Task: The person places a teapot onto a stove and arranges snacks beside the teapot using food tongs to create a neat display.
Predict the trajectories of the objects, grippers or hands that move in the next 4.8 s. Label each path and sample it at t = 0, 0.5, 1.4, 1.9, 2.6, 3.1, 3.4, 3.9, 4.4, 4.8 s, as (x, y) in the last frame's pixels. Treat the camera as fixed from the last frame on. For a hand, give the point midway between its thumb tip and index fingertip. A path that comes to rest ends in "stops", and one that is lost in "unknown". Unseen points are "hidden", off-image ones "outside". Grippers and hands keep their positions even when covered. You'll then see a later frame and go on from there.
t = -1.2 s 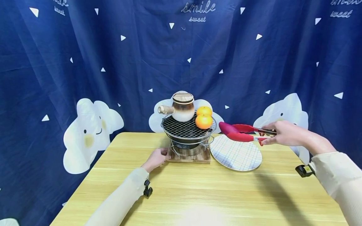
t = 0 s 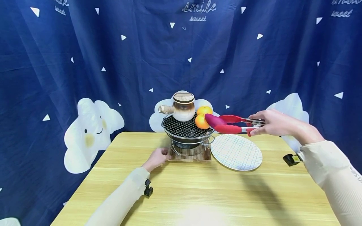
purple sweet potato: (214, 121) (206, 120) (190, 126) (185, 125) (180, 123) stops
red-tipped metal food tongs: (241, 125) (233, 124) (214, 125) (208, 123) (200, 122) (197, 121) stops
right hand: (248, 127) (240, 125) (221, 126) (213, 124) (206, 123) (203, 123) (201, 122) (201, 123) stops

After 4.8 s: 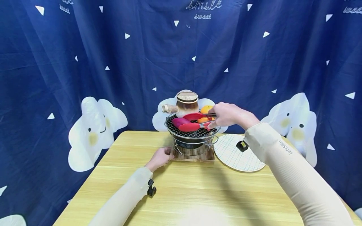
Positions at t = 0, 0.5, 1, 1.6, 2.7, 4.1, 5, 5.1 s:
red-tipped metal food tongs: (201, 121) (201, 120) (202, 119) (212, 119) (241, 122) (263, 139) (269, 147) (270, 149)
right hand: (207, 124) (208, 124) (209, 123) (219, 120) (249, 125) (269, 142) (275, 152) (275, 153)

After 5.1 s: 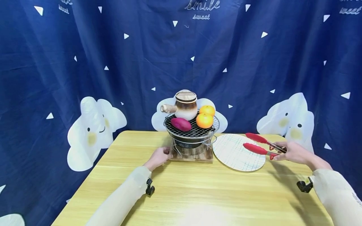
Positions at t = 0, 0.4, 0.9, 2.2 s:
red-tipped metal food tongs: (268, 148) (269, 152) (270, 154) (268, 156)
right hand: (273, 152) (275, 157) (277, 158) (273, 160)

